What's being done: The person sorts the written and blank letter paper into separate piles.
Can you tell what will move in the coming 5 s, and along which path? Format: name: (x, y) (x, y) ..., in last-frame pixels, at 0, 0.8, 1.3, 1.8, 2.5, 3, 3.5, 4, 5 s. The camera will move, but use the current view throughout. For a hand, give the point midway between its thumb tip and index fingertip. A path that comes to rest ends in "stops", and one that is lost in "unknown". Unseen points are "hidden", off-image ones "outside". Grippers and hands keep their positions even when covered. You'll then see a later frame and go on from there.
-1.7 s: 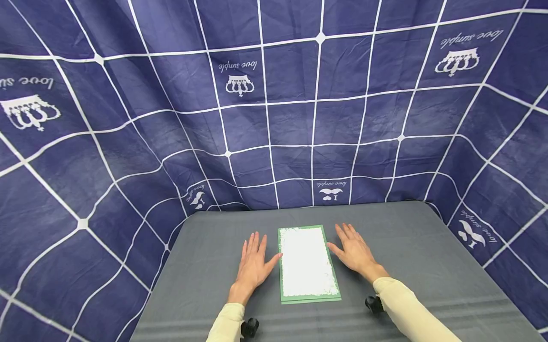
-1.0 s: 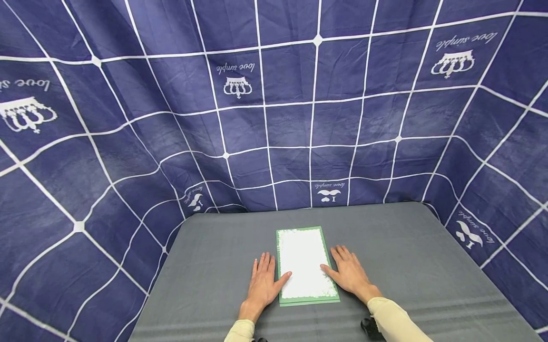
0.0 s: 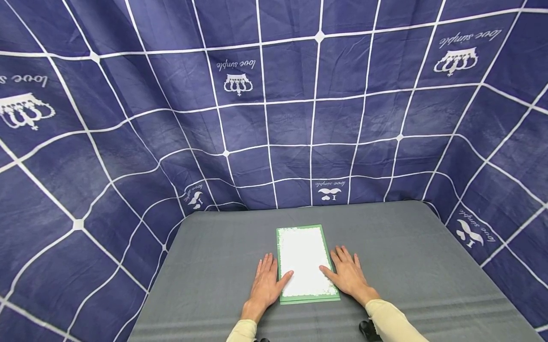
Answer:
green-bordered letter paper: (305, 262) (305, 262) (304, 260) (304, 258) (299, 250) (281, 248) (262, 254) (249, 264) (246, 269)
left hand: (280, 269) (282, 269) (280, 266) (277, 262) (269, 257) (250, 256) (230, 264) (216, 272) (213, 278)
right hand: (325, 262) (322, 263) (322, 258) (326, 253) (323, 247) (306, 246) (287, 252) (272, 261) (267, 268)

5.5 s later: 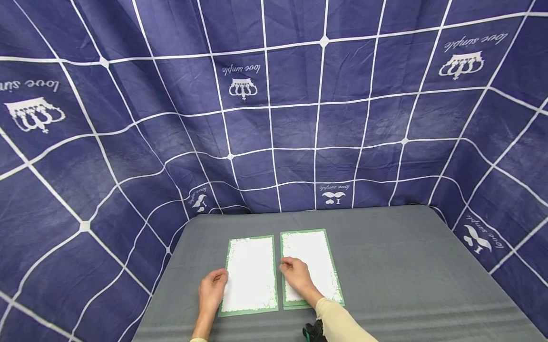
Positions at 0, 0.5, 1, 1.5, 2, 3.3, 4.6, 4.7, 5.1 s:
green-bordered letter paper: (308, 266) (308, 266) (308, 266) (308, 266) (308, 266) (308, 266) (311, 263) (312, 262) (318, 260)
left hand: (220, 275) (257, 270) (277, 276) (277, 280) (278, 282) (281, 282) (282, 277) (283, 276) (288, 275)
right hand: (278, 267) (313, 258) (338, 266) (338, 270) (336, 271) (333, 272) (339, 268) (339, 267) (346, 266)

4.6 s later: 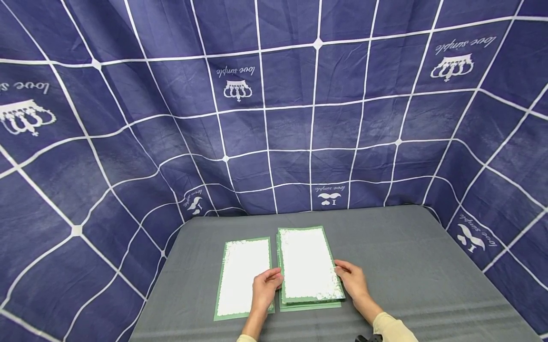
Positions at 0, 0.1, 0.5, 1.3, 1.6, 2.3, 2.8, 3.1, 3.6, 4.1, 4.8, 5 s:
green-bordered letter paper: (307, 264) (308, 263) (314, 261) (348, 263) (358, 263) (367, 265) stops
left hand: (278, 278) (279, 278) (285, 276) (321, 275) (333, 276) (343, 279) (344, 282) (346, 281) (350, 282) (343, 282) (282, 277) (277, 282)
right hand: (335, 269) (336, 268) (342, 267) (378, 269) (389, 270) (399, 271) (400, 273) (400, 272) (403, 270) (400, 267) (357, 267) (343, 270)

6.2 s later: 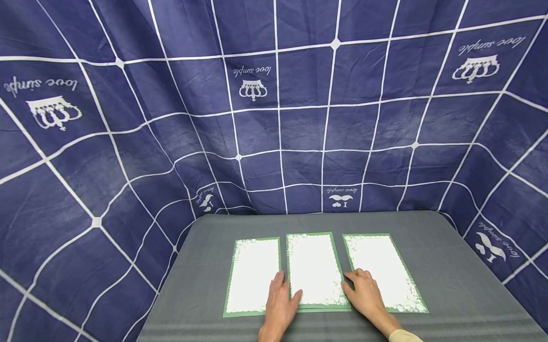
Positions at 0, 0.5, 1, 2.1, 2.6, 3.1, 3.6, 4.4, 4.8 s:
green-bordered letter paper: (314, 269) (314, 269) (315, 268) (313, 267) (305, 265) (287, 268) (270, 269) (258, 273) (256, 276)
left hand: (293, 290) (292, 289) (291, 285) (286, 286) (276, 283) (254, 285) (237, 286) (226, 292) (226, 298)
right hand: (342, 283) (340, 283) (342, 278) (343, 275) (334, 274) (312, 276) (294, 277) (280, 281) (277, 287)

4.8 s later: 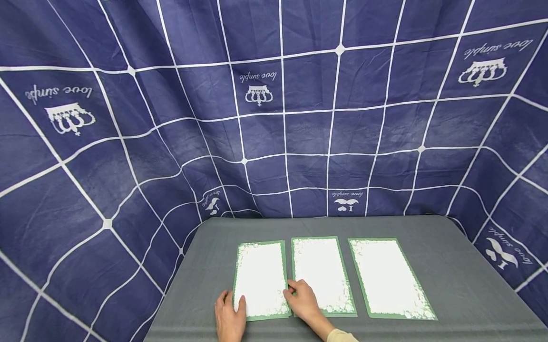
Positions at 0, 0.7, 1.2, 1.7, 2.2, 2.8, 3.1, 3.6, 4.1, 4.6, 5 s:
green-bordered letter paper: (321, 275) (321, 275) (321, 275) (321, 275) (321, 275) (321, 275) (321, 275) (321, 275) (325, 258) (327, 261) (336, 260)
left hand: (231, 301) (230, 303) (231, 303) (231, 301) (247, 290) (293, 295) (295, 296) (296, 294) (295, 290) (299, 291) (310, 290)
right hand: (282, 290) (281, 291) (282, 298) (278, 297) (305, 278) (348, 283) (346, 284) (344, 285) (347, 282) (354, 279) (368, 276)

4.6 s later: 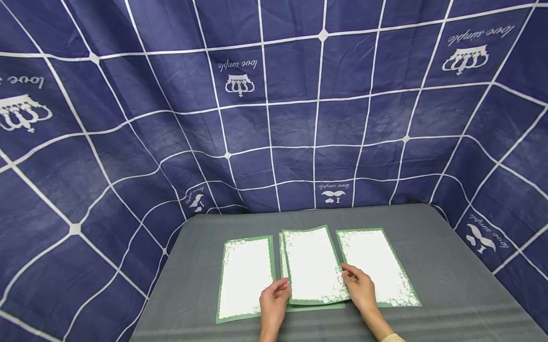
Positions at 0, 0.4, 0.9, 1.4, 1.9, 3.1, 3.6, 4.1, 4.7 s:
green-bordered letter paper: (313, 265) (324, 260) (347, 259) (370, 259) (373, 268) stops
left hand: (287, 289) (298, 287) (322, 285) (346, 282) (356, 288) (354, 300) (342, 287) (289, 292) (285, 297)
right hand: (342, 273) (356, 269) (381, 269) (407, 271) (411, 277) (408, 282) (403, 279) (352, 281) (340, 290)

